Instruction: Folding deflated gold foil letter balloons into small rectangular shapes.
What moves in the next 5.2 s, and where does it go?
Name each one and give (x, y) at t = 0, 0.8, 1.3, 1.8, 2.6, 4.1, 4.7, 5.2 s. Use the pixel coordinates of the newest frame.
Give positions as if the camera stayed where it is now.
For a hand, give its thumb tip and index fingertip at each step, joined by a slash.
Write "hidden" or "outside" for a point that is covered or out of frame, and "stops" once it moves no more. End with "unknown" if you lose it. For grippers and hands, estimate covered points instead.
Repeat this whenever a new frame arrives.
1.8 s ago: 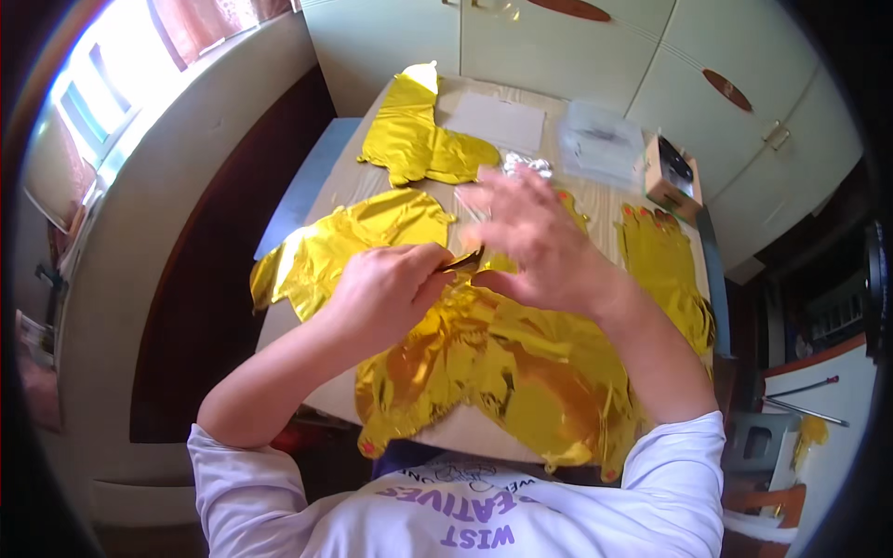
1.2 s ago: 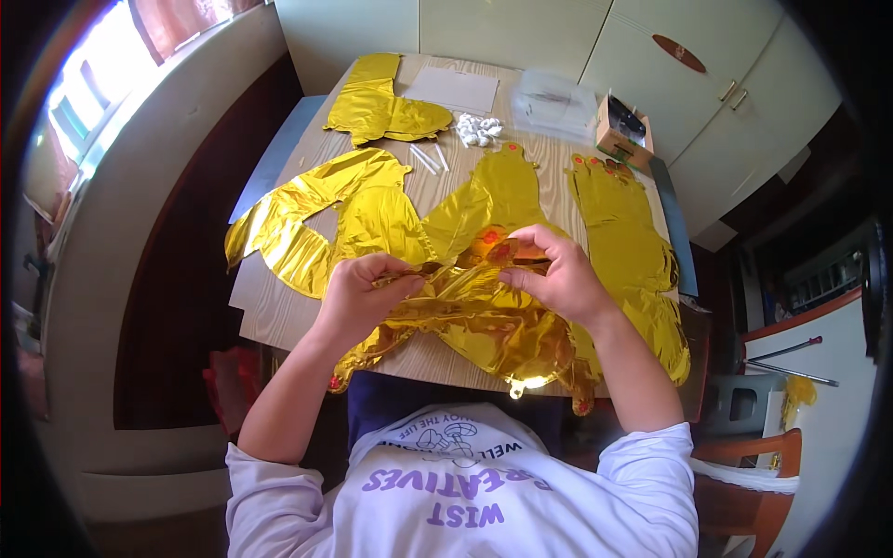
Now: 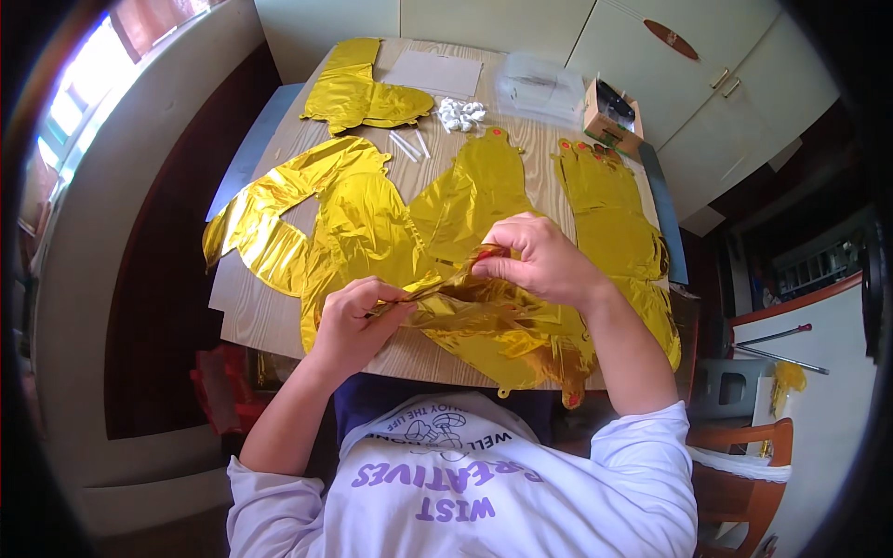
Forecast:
gold foil letter balloon: (477, 279) (482, 269) (483, 271) (473, 275) (485, 279) (500, 274) stops
left hand: (408, 308)/(400, 302) (411, 327)/(407, 300) (468, 383)/(475, 348) (413, 304)/(416, 290) (456, 321)/(463, 301) (473, 318)/(488, 298) (470, 318)/(488, 295) (462, 322)/(489, 294)
right hand: (476, 275)/(487, 266) (556, 260)/(559, 262) (549, 354)/(546, 338) (532, 364)/(528, 348) (524, 399)/(516, 369) (561, 336)/(562, 313) (495, 316)/(489, 283) (524, 356)/(523, 329)

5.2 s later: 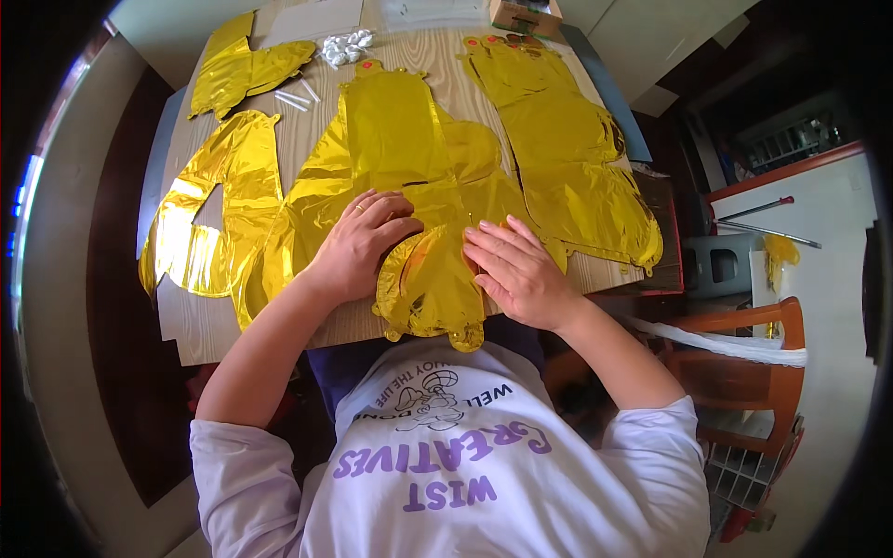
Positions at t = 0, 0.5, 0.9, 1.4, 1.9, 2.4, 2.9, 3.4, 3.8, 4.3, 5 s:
left hand: (400, 261)/(419, 222) (402, 261)/(419, 222) (401, 258)/(420, 222) (395, 256)/(419, 222) (397, 256)/(419, 222) (416, 232)/(432, 207) (449, 267)/(472, 236) (447, 263)/(468, 239) (404, 236)/(411, 211) stops
right hand: (480, 279)/(469, 250) (479, 275)/(470, 243) (476, 278)/(461, 246) (473, 279)/(460, 245) (478, 281)/(467, 246) (477, 286)/(465, 249) (483, 323)/(471, 279) (491, 328)/(475, 301) (498, 312)/(477, 270) (479, 151)/(491, 144) (456, 152)/(449, 135)

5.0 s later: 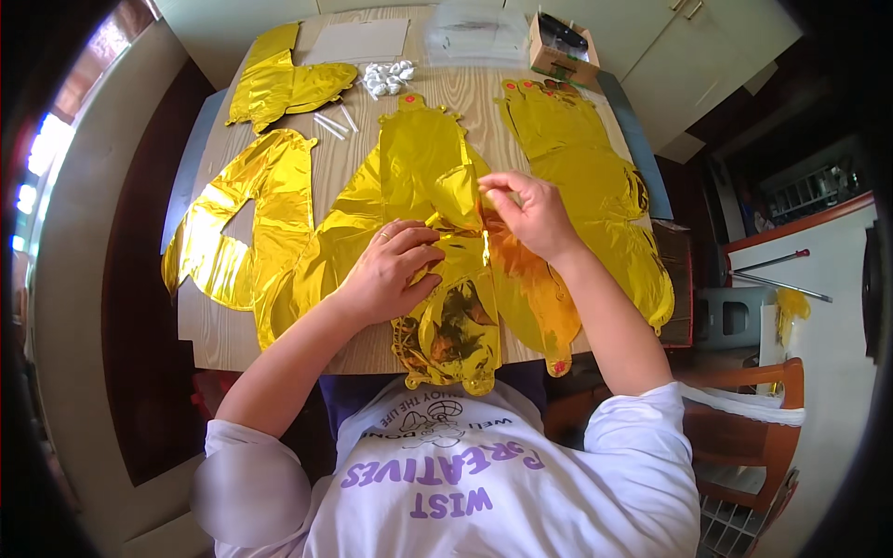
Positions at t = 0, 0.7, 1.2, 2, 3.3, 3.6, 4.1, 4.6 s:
left hand: (433, 278)/(439, 254) (433, 277)/(443, 252) (453, 202)/(462, 176) (356, 258)/(359, 226) (439, 287)/(441, 226) (436, 294)/(438, 233) (430, 293)/(435, 234) (415, 293)/(434, 235)
right hand: (485, 201)/(480, 183) (480, 221)/(470, 188) (478, 223)/(469, 180) (486, 214)/(474, 176) (517, 225)/(532, 206) (561, 327)/(584, 334) (437, 359)/(427, 309) (471, 268)/(471, 228)

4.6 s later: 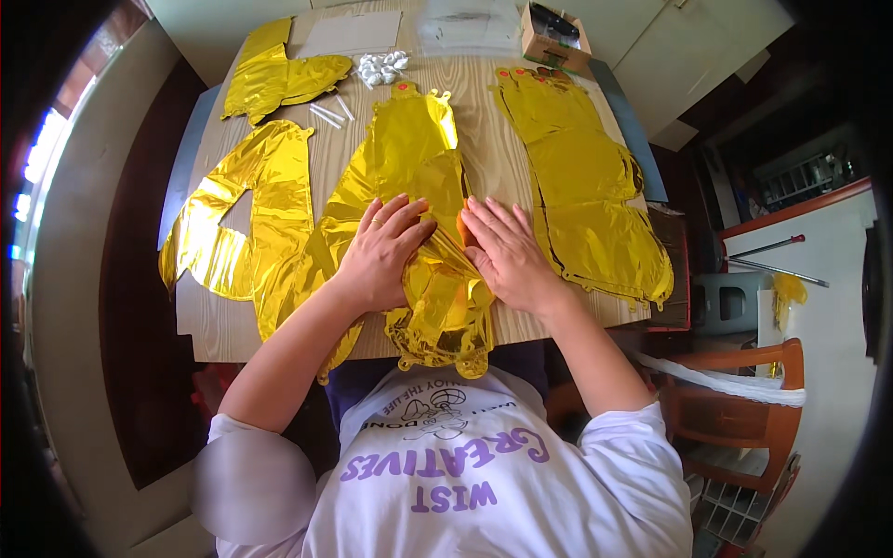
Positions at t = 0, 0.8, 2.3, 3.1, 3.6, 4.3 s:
gold foil letter balloon: (430, 216) (426, 233) (425, 231) (410, 233) (426, 231) (418, 226)
left hand: (415, 277)/(433, 219) (454, 193)/(465, 175) (439, 174)/(446, 157) (317, 366)/(337, 377) (458, 361)/(453, 342) (387, 262)/(396, 231)
right hand: (471, 251)/(469, 211) (464, 254)/(467, 207) (484, 296)/(478, 249) (466, 244)/(457, 210) (471, 243)/(458, 211) (433, 266)/(426, 244)

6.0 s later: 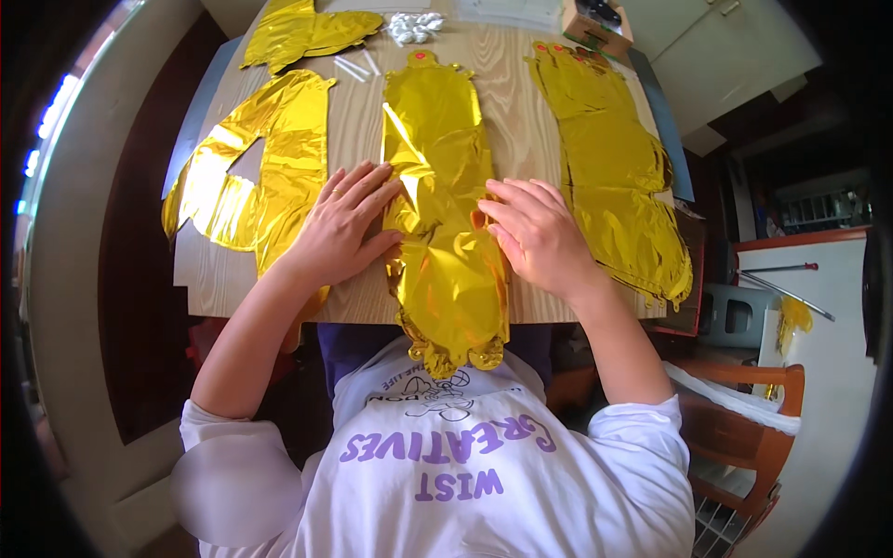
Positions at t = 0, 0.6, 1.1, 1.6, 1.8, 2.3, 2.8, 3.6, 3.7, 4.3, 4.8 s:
left hand: (391, 231)/(395, 179) (390, 209)/(390, 161) (386, 201)/(385, 156) (391, 215)/(388, 171) (387, 240)/(387, 203) (369, 122)/(359, 103) (383, 122)/(383, 113) (412, 207)/(391, 158) (412, 208)/(390, 159) unknown
right hand: (493, 233)/(482, 206) (408, 330)/(395, 294) (399, 319)/(394, 277) (404, 317)/(393, 275) (402, 318)/(393, 277) (401, 320)/(392, 280) (398, 323)/(390, 279) (471, 191)/(468, 159) (463, 194)/(461, 159) (475, 179)/(468, 147) (480, 187)/(474, 152)

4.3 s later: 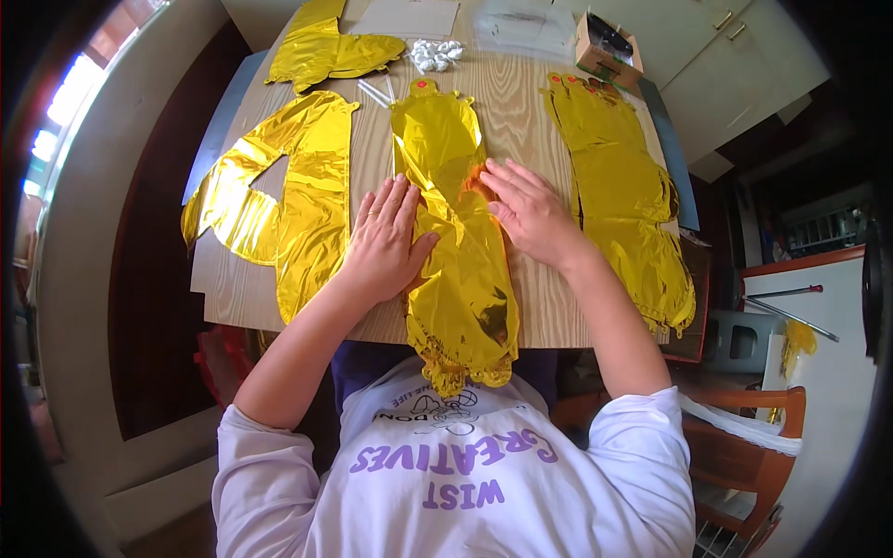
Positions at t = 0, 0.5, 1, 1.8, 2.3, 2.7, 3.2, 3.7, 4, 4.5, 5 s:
gold foil letter balloon: (455, 216) (456, 224) (457, 223) (455, 221) (453, 220) (453, 219) (452, 220) (449, 226) (455, 228) (453, 238) (456, 228)
right hand: (489, 208)/(484, 176) (494, 216)/(489, 181) (492, 227)/(489, 194) (474, 270)/(474, 228) (455, 303)/(450, 272) (421, 307)/(412, 264) (426, 323)/(418, 286) (478, 309)/(482, 277) (491, 302)/(491, 275) stops

